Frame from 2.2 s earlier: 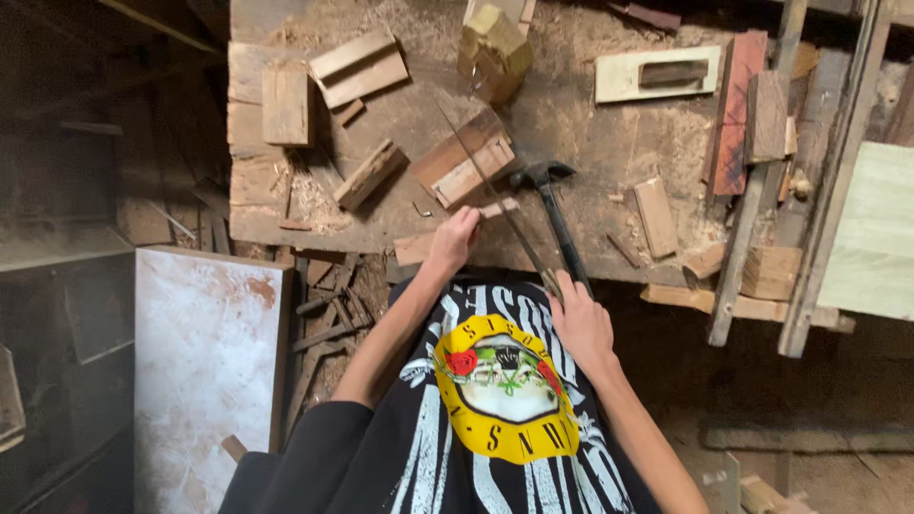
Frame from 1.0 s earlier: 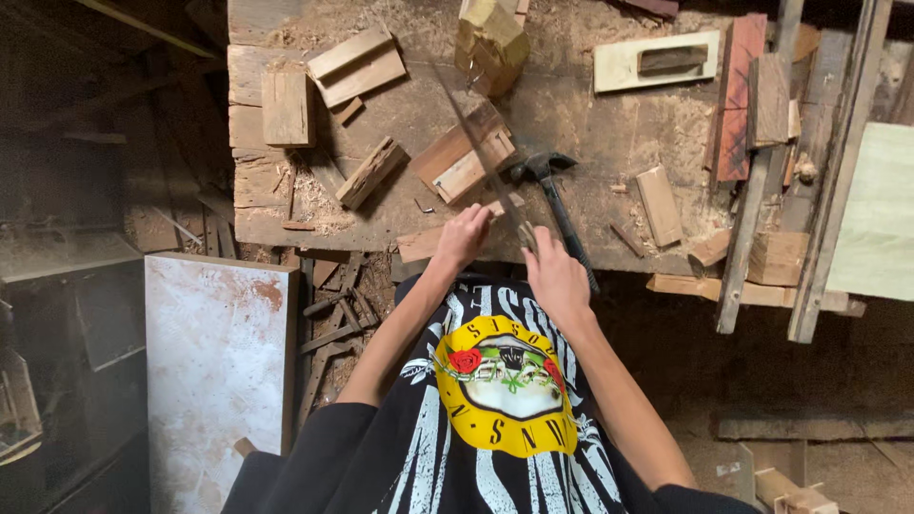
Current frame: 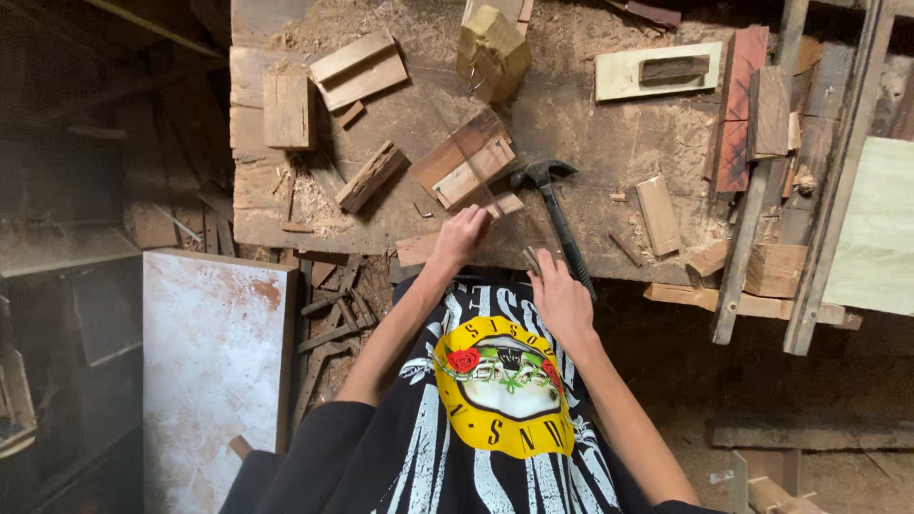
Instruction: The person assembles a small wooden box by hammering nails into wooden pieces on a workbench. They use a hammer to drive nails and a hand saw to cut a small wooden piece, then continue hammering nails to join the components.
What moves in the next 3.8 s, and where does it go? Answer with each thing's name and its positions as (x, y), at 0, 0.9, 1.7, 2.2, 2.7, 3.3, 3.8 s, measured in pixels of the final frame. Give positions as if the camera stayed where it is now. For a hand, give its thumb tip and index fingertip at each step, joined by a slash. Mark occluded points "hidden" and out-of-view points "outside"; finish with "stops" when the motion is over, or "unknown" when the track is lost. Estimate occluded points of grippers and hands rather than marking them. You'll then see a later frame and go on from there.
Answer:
hand saw: (494, 198) (500, 204) (491, 194) (486, 185) (496, 203) (491, 189) (476, 179)
small square wooden piece: (503, 207) (496, 194) (496, 199) (496, 202) (501, 199) (491, 186) (495, 194)
left hand: (488, 224)/(485, 214) (480, 214)/(476, 207) (483, 215)/(478, 212) (480, 218)/(480, 210) (482, 218)/(482, 207) (476, 208)/(470, 203) (480, 215)/(476, 209)
right hand: (532, 272)/(542, 250) (538, 277)/(548, 254) (534, 273)/(544, 250) (529, 265)/(539, 240) (541, 282)/(550, 255) (540, 274)/(551, 247) (526, 264)/(533, 223)

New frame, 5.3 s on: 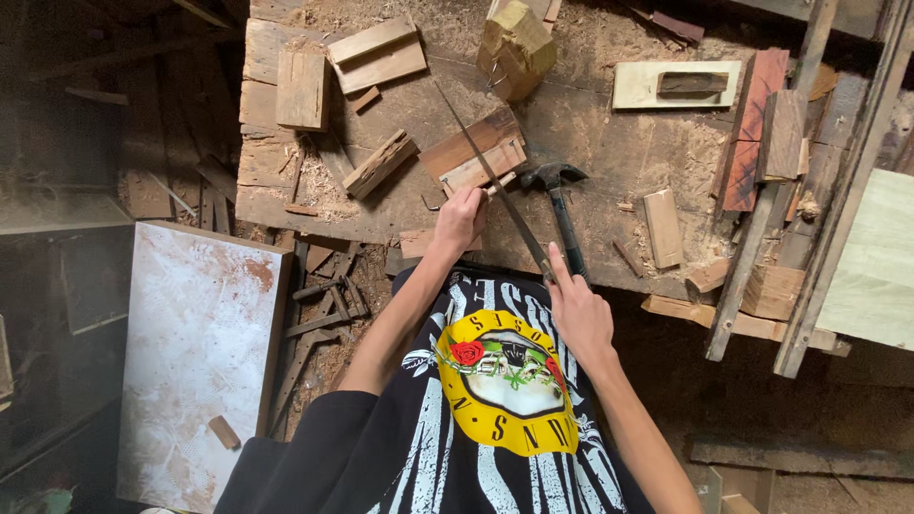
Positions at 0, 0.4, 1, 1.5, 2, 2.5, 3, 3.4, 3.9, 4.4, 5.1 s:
hand saw: (503, 196) (502, 170) (507, 195) (503, 187) (504, 183) (507, 196) (501, 181) (510, 210) (504, 196) (505, 167) (501, 170)
small square wooden piece: (500, 184) (501, 189) (503, 192) (506, 191) (509, 200) (507, 190) (508, 195) stops
right hand: (550, 286)/(556, 244) (538, 254)/(547, 212) (547, 286)/(554, 246) (531, 269)/(541, 230) (532, 264)/(543, 224) (545, 297)/(553, 255) (530, 270)/(540, 228) (547, 298)/(555, 258) (530, 276)/(540, 236) (530, 257)/(542, 216) (530, 262)/(542, 223)

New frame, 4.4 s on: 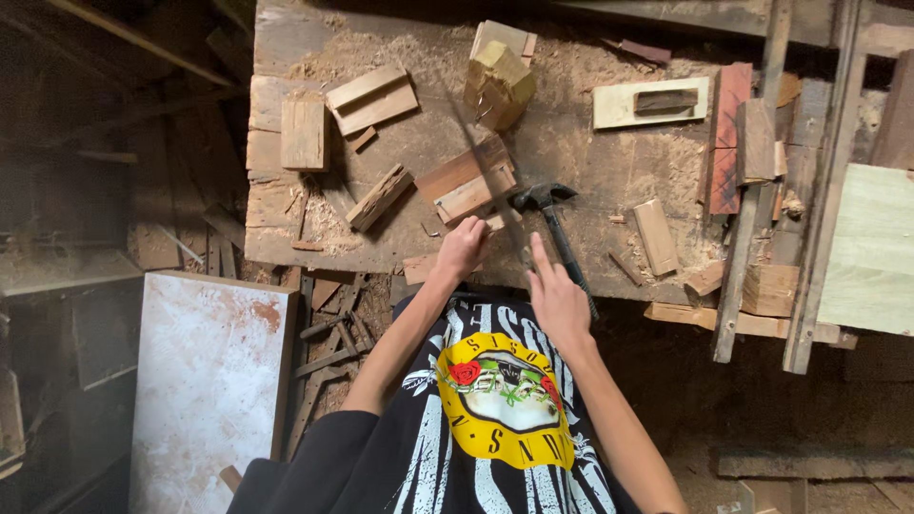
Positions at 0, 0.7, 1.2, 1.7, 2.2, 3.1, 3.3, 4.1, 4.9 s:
hand saw: (497, 193) (493, 195) (510, 233) (501, 227) (501, 214) (512, 217) (490, 196) (499, 212) (504, 216)
right hand: (528, 275)/(536, 235) (529, 280)/(536, 241) (548, 311)/(553, 273) (538, 302)/(542, 264) (534, 288)/(541, 250) (544, 291)/(550, 252) (529, 277)/(534, 239) (539, 290)/(543, 253) (543, 304)/(549, 267)

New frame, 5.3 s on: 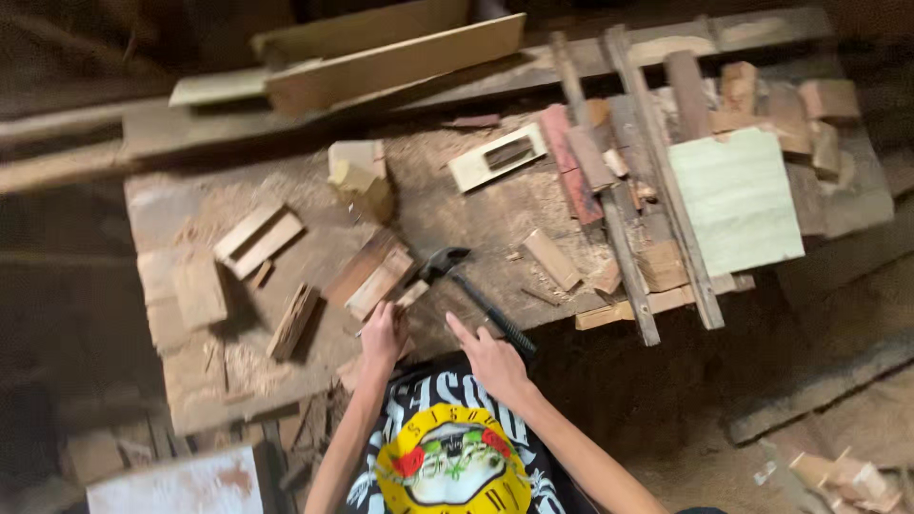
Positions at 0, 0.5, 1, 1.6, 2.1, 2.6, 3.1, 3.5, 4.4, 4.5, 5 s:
hand saw: (421, 297) (443, 292) (451, 319) (472, 321) (444, 307) (525, 254) (464, 231) (459, 220) (502, 259) stops
small square wooden piece: (411, 296) (412, 295) (401, 308) (403, 306) (396, 318) (374, 316) (401, 317) (381, 312) hidden hidden hidden
left hand: (402, 311)/(395, 303) (403, 312)/(397, 311) (397, 327)/(388, 327) (403, 314)/(395, 314) (402, 300)/(395, 304) (369, 327)/(364, 325) (383, 326)/(387, 323) (369, 326)/(364, 322) (401, 294)/(393, 301) (401, 295)/(393, 302) (405, 311)/(399, 319)
right hand: (465, 349)/(454, 314) (466, 345)/(456, 305) (474, 370)/(460, 334) (483, 367)/(474, 332) (481, 348)/(451, 315) (556, 308)/(559, 297) (499, 253)/(512, 250) (495, 242)/(501, 229) (702, 231)/(705, 225) (717, 213)/(719, 208) (760, 207)/(756, 209)

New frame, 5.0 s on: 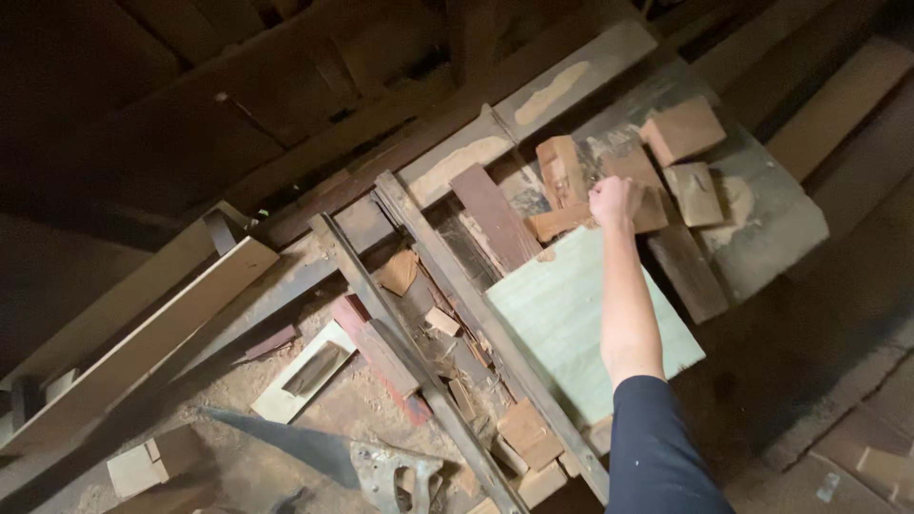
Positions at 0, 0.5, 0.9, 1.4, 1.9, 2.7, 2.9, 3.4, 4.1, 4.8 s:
small square wooden piece: hidden hidden outside (344, 435) (384, 404) (356, 445) stops
black claw hammer: (393, 415) (393, 415) (393, 415) (393, 415) (393, 415) (393, 415) (393, 415) (393, 415) (393, 415) (407, 378)
small metal nail: hidden hidden (635, 199) (429, 371) (414, 397) (392, 434) hidden hidden hidden hidden
left hand: (335, 471)/(335, 479) (324, 474)/(324, 482) (299, 490)/(301, 496) (334, 447)/(330, 446) (378, 417)/(370, 414) (389, 436)/(392, 431) (378, 445)/(380, 442) (382, 437)/(384, 438) (391, 439)/(392, 438) (367, 447)/(369, 442)
right hand: (592, 190)/(592, 192) (618, 197)/(628, 191) (649, 196)/(644, 213) (430, 376)/(427, 376) (411, 387)/(416, 389) (397, 433)/(405, 446) (484, 318)/(480, 318) (513, 290)/(507, 287) (522, 266)/(515, 272) (425, 392)/(423, 392)

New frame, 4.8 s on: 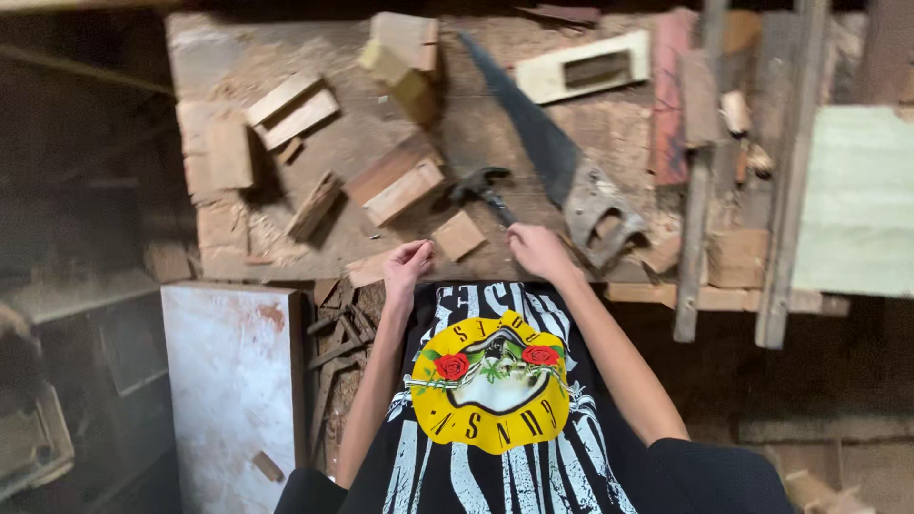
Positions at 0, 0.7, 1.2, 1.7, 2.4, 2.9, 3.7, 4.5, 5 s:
small square wooden piece: (458, 236) (453, 240) (411, 216) (412, 215) (412, 204) (413, 205) (403, 204) (413, 205) (413, 207)
black claw hammer: (503, 214) (483, 223) (483, 223) (483, 223) (483, 223) (483, 223) (483, 223) (495, 205) (480, 209)
small metal nail: hidden hidden hidden (410, 245) (414, 232) (423, 205) (390, 206) stops
left hand: (425, 248)/(427, 244) (393, 253)/(396, 249) (402, 248)/(403, 246) (413, 246)/(412, 242) (409, 235)/(418, 230) (416, 245)/(402, 213) (402, 225)/(389, 206) (394, 215)/(391, 211) (392, 217)/(390, 213)
right hand: (513, 239)/(509, 237) (496, 260)/(462, 222) (439, 227)/(411, 193) (438, 225)/(412, 189) (414, 240)/(415, 233) (426, 203)/(425, 199) (393, 210)/(387, 202) (510, 212)/(521, 197) (499, 208)/(511, 191)

